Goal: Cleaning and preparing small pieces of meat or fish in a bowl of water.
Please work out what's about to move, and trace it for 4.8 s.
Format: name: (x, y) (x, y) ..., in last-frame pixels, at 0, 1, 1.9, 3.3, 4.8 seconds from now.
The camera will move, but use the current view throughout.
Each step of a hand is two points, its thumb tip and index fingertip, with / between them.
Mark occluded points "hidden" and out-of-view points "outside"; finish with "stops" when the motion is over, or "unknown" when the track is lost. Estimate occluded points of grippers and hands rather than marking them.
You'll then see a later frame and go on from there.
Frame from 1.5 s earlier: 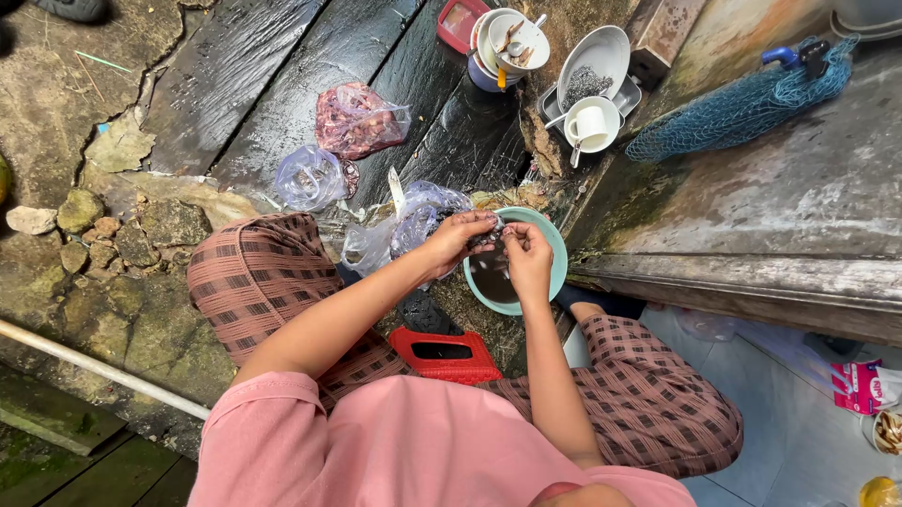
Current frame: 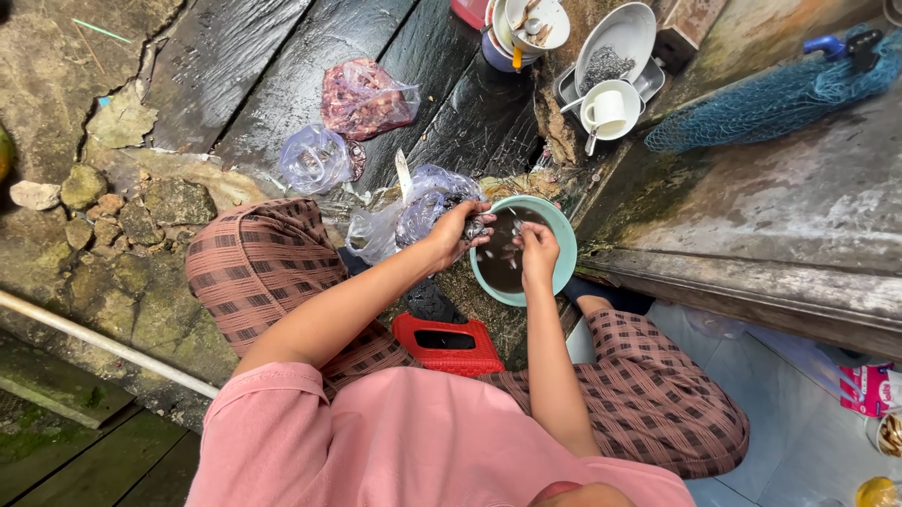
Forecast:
handful of small grey seafood: (475, 225) (480, 228) (498, 216) (485, 215) (490, 233)
left hand: (472, 202)/(492, 208) (490, 230)/(499, 239) (497, 218)/(499, 206) (477, 190)/(490, 194) (497, 217)/(502, 216)
right hand: (524, 225)/(521, 223) (509, 182)/(502, 175) (509, 215)/(511, 210) (484, 226)/(490, 221) (541, 214)/(540, 213)

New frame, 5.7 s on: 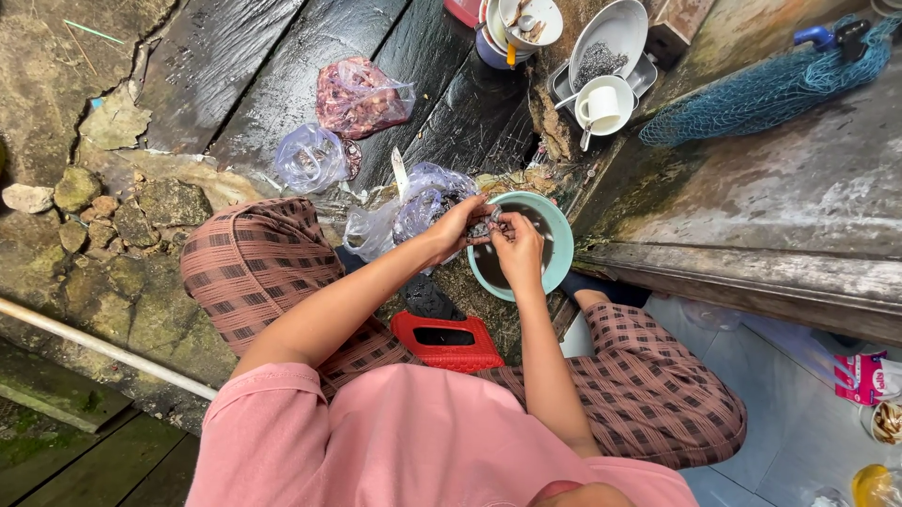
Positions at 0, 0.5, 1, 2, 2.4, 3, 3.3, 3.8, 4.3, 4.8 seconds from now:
handful of small grey seafood: (483, 225) (472, 221) (479, 212) (489, 214) (484, 209) (484, 208) (491, 213) (494, 212) (489, 207) (488, 208)
left hand: (480, 197)/(495, 204) (470, 209)/(487, 200) (483, 206)/(492, 189) (496, 219)/(497, 213) (480, 188)/(496, 191) (478, 187)/(497, 187) (491, 200)/(497, 205) (498, 220)/(503, 213) (496, 206)/(500, 209) (492, 204)/(495, 205)
right hand: (494, 228)/(501, 218) (513, 229)/(514, 225) (518, 227)/(518, 221) (506, 208)/(506, 207) (515, 210)/(515, 209) (499, 219)/(501, 216) (510, 216)/(511, 212) (519, 208)/(516, 204) (515, 212)/(513, 212) (508, 218)/(503, 217)

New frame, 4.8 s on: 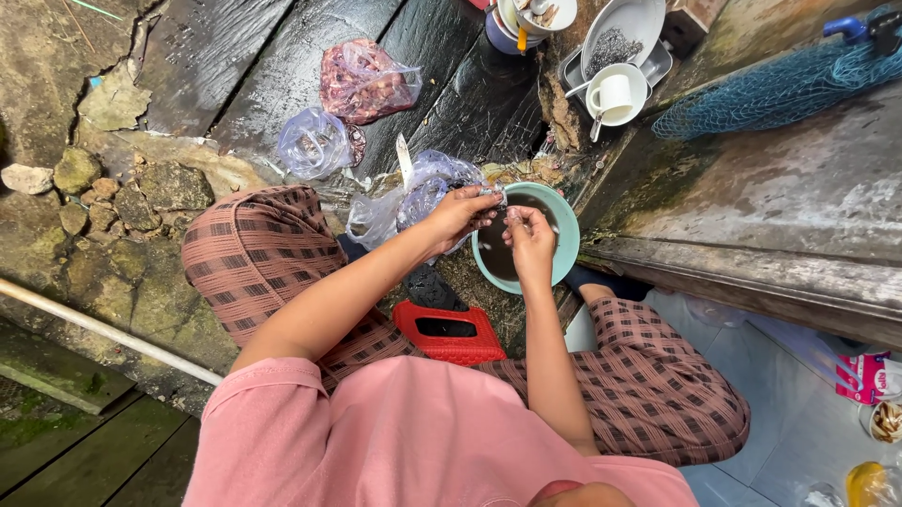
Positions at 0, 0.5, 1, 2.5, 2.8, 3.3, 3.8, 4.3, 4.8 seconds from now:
translucent purple plastic bag of small seafood: (426, 190) (426, 190) (426, 190) (426, 190) (426, 190) (426, 190) (426, 190) (466, 204) (468, 198)
left hand: (496, 197)/(499, 198) (490, 201)/(494, 197) (497, 199)/(501, 191) (537, 231)/(550, 216) (471, 188)/(482, 171) (482, 156)/(488, 142) (475, 186)/(485, 175) (466, 199)/(472, 186) (450, 222)/(444, 218)
right hand: (512, 212)/(507, 211) (515, 212)/(512, 212) (512, 210)/(507, 206) (607, 149)/(612, 146) (583, 145)/(589, 134) (579, 120)/(590, 124) (550, 147)/(547, 144) (493, 202)/(496, 206) (508, 215)/(507, 219)

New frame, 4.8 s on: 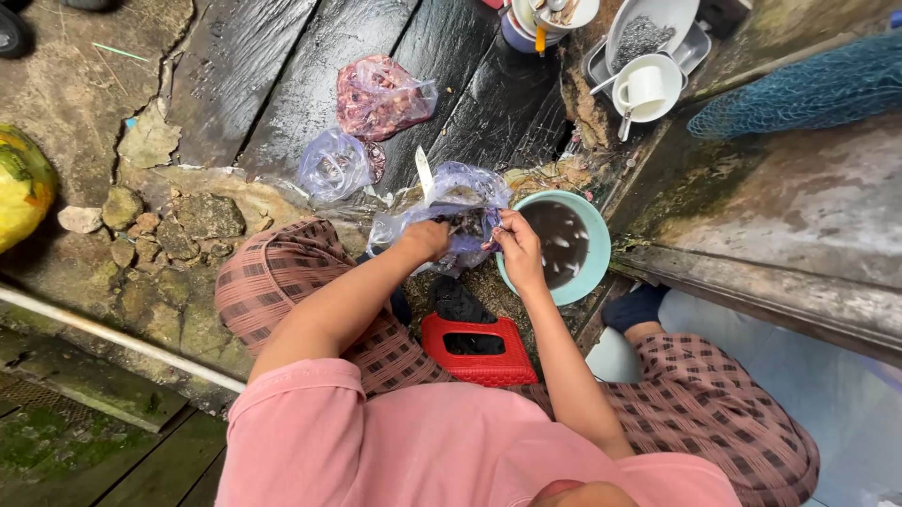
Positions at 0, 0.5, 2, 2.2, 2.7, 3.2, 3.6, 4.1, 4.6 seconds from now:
translucent purple plastic bag of small seafood: (459, 211) (440, 214) (463, 229) (454, 228) stops
handful of small grey seafood: hidden hidden (469, 206) (477, 201) (471, 179) (475, 171) (465, 169) (472, 203) (477, 178)
left hand: (444, 236)/(439, 231) (480, 243)/(478, 227) (483, 198)/(478, 191) (489, 190)/(486, 184) (460, 143)/(474, 159) (467, 134)/(474, 154) (456, 137)/(461, 153) (480, 158)/(488, 183) (493, 149)/(496, 152)
right hand: (496, 230)/(495, 235) (493, 245)/(492, 249) (482, 258)/(483, 254) (500, 212)/(504, 201) (498, 193)/(495, 180) (519, 189)/(521, 181) (543, 188)/(537, 167) (482, 201)/(476, 189) (517, 167)/(508, 157)

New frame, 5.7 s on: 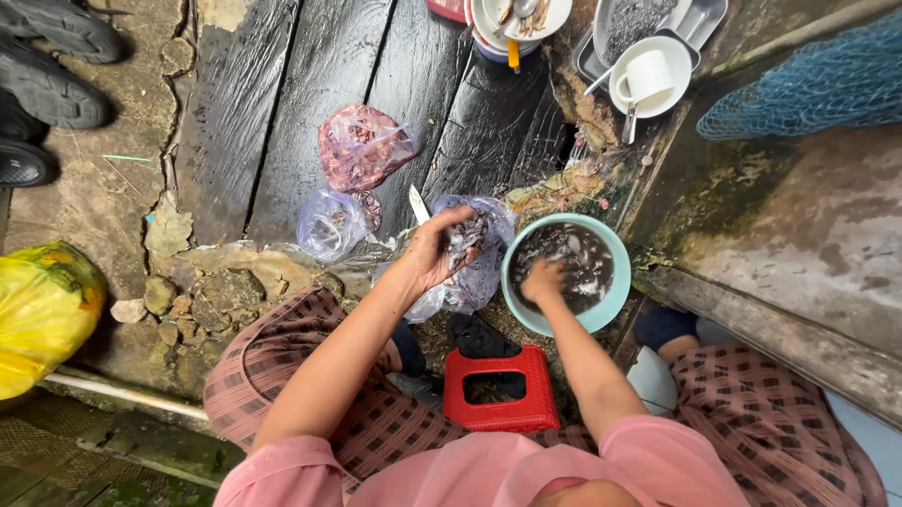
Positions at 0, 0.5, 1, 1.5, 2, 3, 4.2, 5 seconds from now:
handful of small grey seafood: (464, 237) (467, 231) (462, 262) (454, 310) (472, 303) (477, 302) (494, 304) (466, 292)
left hand: (470, 207)/(472, 211) (450, 194)/(476, 210) (447, 225)/(465, 232) (451, 270)/(466, 288) (479, 284)/(488, 281) (489, 281)/(493, 277) (503, 287)/(511, 289) (453, 252)/(484, 269)
right hand: (536, 282)/(546, 254) (566, 268)/(557, 254) (473, 290)/(494, 287) (503, 299)/(497, 285) (503, 287)/(502, 286) (516, 299)/(521, 291) (523, 290)/(521, 285) (575, 237)/(579, 229)

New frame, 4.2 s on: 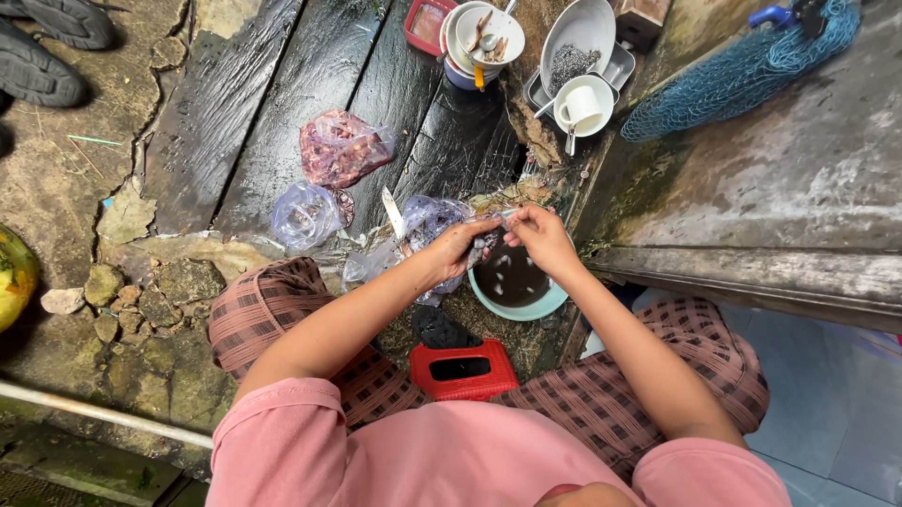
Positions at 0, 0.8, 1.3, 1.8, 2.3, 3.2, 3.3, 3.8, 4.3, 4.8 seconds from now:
handful of small grey seafood: (488, 235) (468, 218) (467, 212) (483, 218) (485, 216) (475, 234) (479, 238) stops
left hand: (496, 219)/(500, 225) (461, 185)/(483, 200) (452, 184)/(482, 192) (481, 195)/(490, 202) (492, 210)/(495, 203) (493, 213)/(497, 213) (505, 225)/(507, 225) (502, 221)/(504, 223) stops
right hand: (511, 222)/(508, 220) (549, 184)/(552, 180) (475, 224)/(484, 216) (508, 208)/(500, 199) (511, 219)/(511, 202) (536, 227)/(531, 221) (531, 232)/(526, 223) (526, 231)/(525, 222) stops

